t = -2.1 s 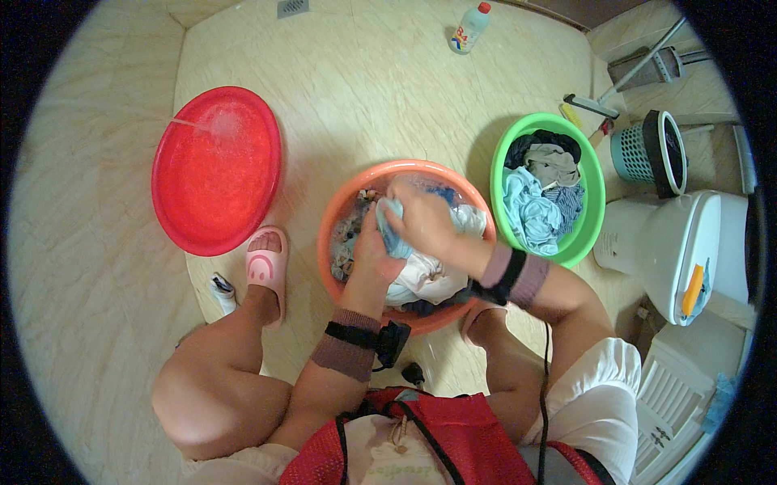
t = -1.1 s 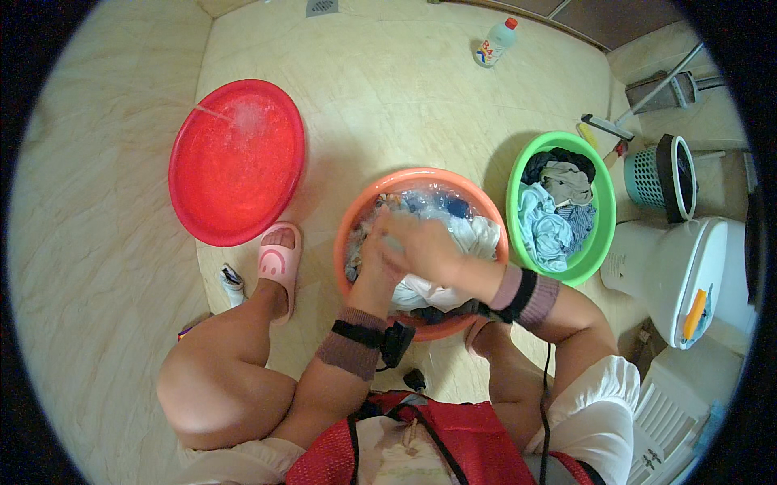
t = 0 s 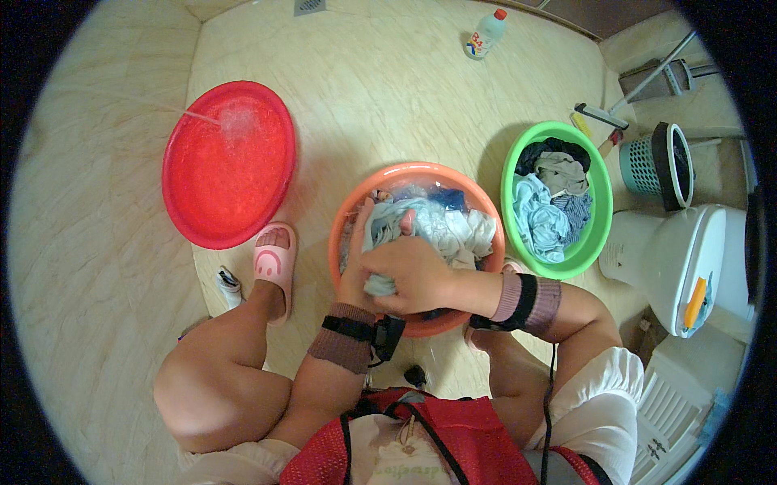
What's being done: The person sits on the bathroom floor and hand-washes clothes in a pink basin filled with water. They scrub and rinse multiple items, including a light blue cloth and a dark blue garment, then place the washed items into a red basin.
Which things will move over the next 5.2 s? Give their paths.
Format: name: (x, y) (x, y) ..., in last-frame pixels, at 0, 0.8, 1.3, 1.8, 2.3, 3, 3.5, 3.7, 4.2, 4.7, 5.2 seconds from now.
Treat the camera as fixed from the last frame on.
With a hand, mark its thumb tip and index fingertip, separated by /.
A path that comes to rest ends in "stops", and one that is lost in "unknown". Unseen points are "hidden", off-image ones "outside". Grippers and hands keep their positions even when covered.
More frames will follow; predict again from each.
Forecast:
plain light blue cloth: (382, 236) (397, 213) (411, 212) (421, 221) (430, 207) (439, 242) (420, 240) (416, 240) (430, 219) (443, 277) (450, 284)
left hand: (365, 222)/(381, 202) (375, 202)/(389, 195) (385, 208)/(390, 202) (405, 206)/(417, 214) (453, 221)/(452, 209) (440, 240)/(444, 213) (427, 206)/(410, 215) (412, 202)/(398, 216) (409, 197)/(410, 213) (423, 219)/(447, 225) (437, 232)/(458, 239)
right hand: (380, 296)/(366, 271) (394, 228)/(387, 202) (425, 200)/(426, 176) (437, 238)/(419, 220) (427, 213)/(421, 212) (441, 221)/(417, 243) (424, 255)/(422, 242) (419, 251)/(421, 233) (420, 214)/(433, 211) (422, 286)/(431, 275) (432, 298)/(434, 290)

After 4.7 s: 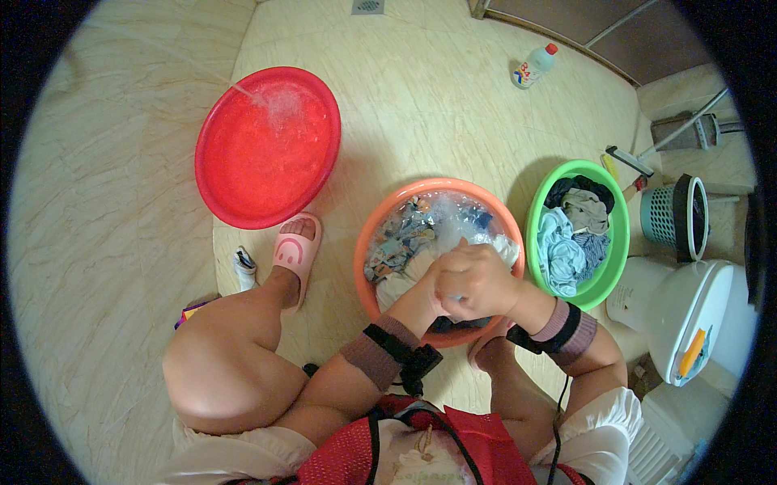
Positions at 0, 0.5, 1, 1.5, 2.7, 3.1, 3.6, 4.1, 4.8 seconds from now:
plain light blue cloth: (456, 295) (461, 302) (394, 166) (283, 187) stops
blue patterned garment with turquoise trim: (399, 240) (399, 240) (399, 240) (399, 240) (399, 240) (398, 227) (395, 229) (443, 216) (414, 231)
left hand: (449, 236)/(471, 245) (459, 250)/(477, 260) (399, 200)/(422, 197) (381, 177)/(383, 177) (369, 204)/(379, 203) (403, 232)/(398, 224) (406, 238)/(397, 232) (432, 201)/(450, 191) (414, 227)/(407, 219)
right hand: (442, 298)/(451, 289) (448, 312)/(451, 304) (340, 135)/(355, 105) unknown

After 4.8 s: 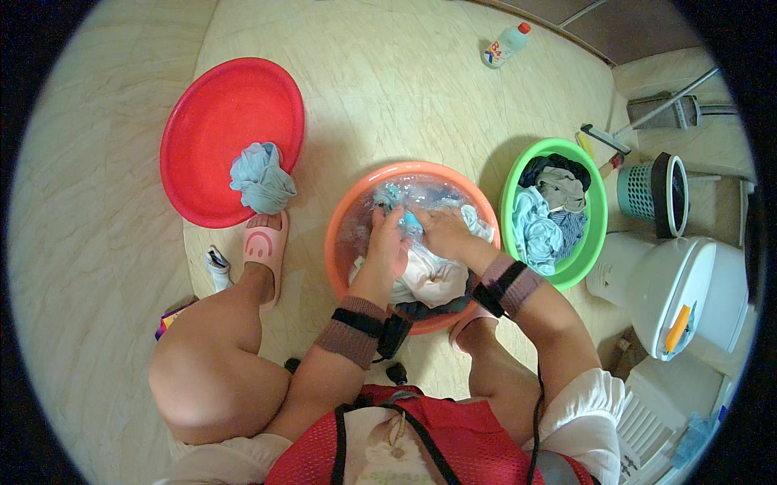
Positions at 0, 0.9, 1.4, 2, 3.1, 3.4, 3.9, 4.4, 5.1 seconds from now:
blue patterned garment with turquoise trim: (399, 212) (413, 231) (452, 188) (484, 190) (495, 184) (497, 177) (443, 209) (454, 215) (426, 196)
left hand: (399, 208)/(392, 201) (400, 219)/(416, 214) (398, 199)/(396, 196) (403, 196)/(414, 194) (385, 186)/(386, 171) (401, 187)/(396, 164) (397, 208)/(382, 194) (431, 204)/(436, 198) (386, 206)/(395, 198)
right hand: (426, 236)/(413, 205) (407, 238)/(397, 215) (451, 185)/(446, 181) (464, 187)/(461, 175) (475, 188)/(476, 183) (479, 183)/(467, 174) (449, 240)/(442, 224) (441, 249)/(428, 203) (443, 226)/(429, 208)

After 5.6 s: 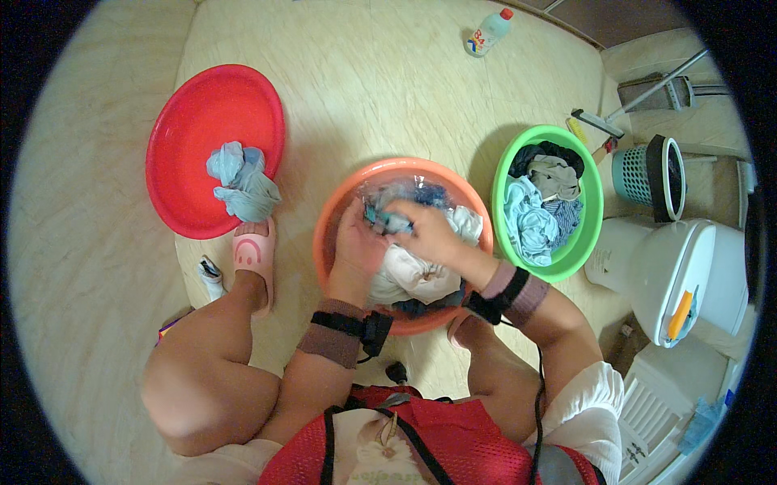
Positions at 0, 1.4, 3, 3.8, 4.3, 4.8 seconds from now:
blue patterned garment with turquoise trim: (387, 216) (389, 208) (396, 206) (387, 207) (381, 236) (382, 226)
left hand: (359, 198)/(375, 193) (362, 192)/(381, 184) (262, 200)/(269, 193) (365, 206)/(374, 210) (361, 193)/(384, 199) (372, 205)/(396, 201)
right hand: (394, 232)/(388, 208) (388, 229)/(389, 206) (418, 222)/(411, 207) (412, 218)/(408, 205) (369, 274)/(372, 263) (381, 233)/(381, 224)

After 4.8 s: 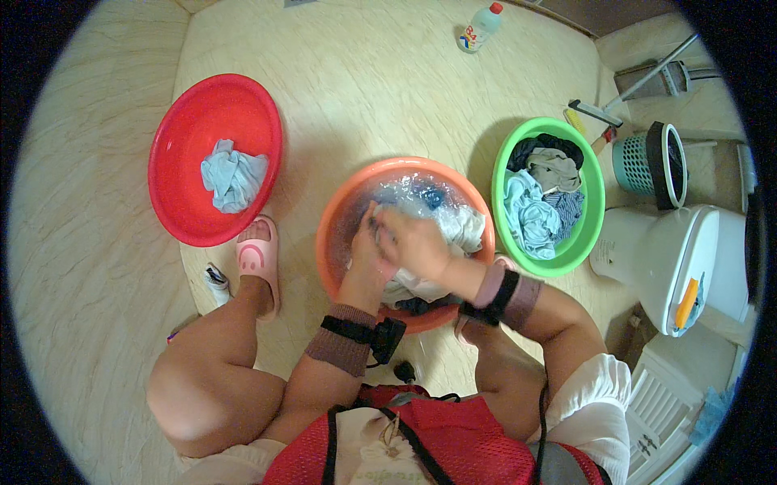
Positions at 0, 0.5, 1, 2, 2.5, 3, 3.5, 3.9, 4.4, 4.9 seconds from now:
blue patterned garment with turquoise trim: (381, 227) (393, 203) (382, 240) (394, 207) (391, 232) (397, 208) (392, 208) (397, 228) (399, 202) (387, 223)
left hand: (371, 206)/(395, 201) (366, 202)/(374, 196) (373, 200)/(399, 196) (368, 201)/(381, 195) (381, 207)/(403, 203) (362, 198)/(373, 191) (369, 198)/(381, 186) (391, 217)/(400, 200) (368, 198)/(377, 192) (364, 198)/(384, 185)
right hand: (380, 233)/(380, 225) (421, 207)/(420, 193) (369, 262)/(370, 241) (411, 203)/(415, 189) (376, 219)/(385, 206) (415, 193)/(422, 182) (392, 227)/(395, 206) (382, 217)/(388, 200) (420, 196)/(426, 179) (383, 247)/(385, 225)

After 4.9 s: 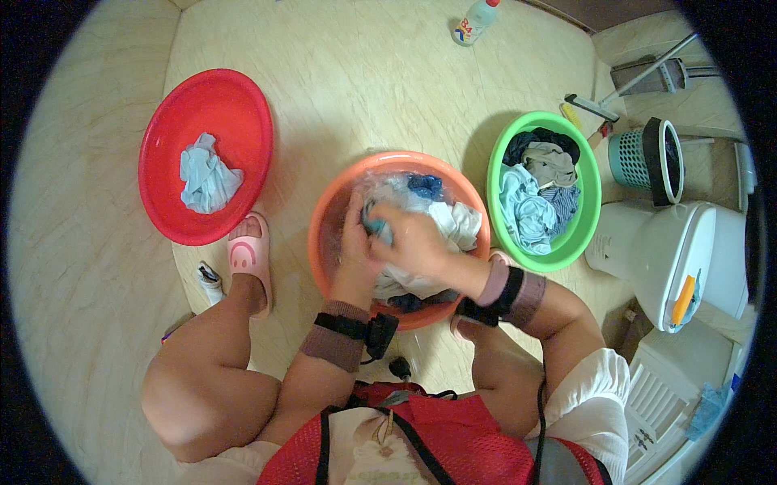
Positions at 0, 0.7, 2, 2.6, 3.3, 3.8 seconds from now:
blue patterned garment with turquoise trim: (379, 218) (386, 229) (377, 242) (388, 201) (384, 221) (388, 203)
left hand: (355, 193)/(375, 180) (373, 197)/(395, 195) (363, 204)/(381, 201) (363, 198)/(371, 190) (370, 201)/(396, 201) (351, 196)/(371, 187)
right hand: (374, 243)/(376, 220) (385, 216)/(393, 203) (364, 249)/(368, 234) (411, 201)/(407, 187) (363, 252)/(367, 239) (413, 216)/(411, 201)

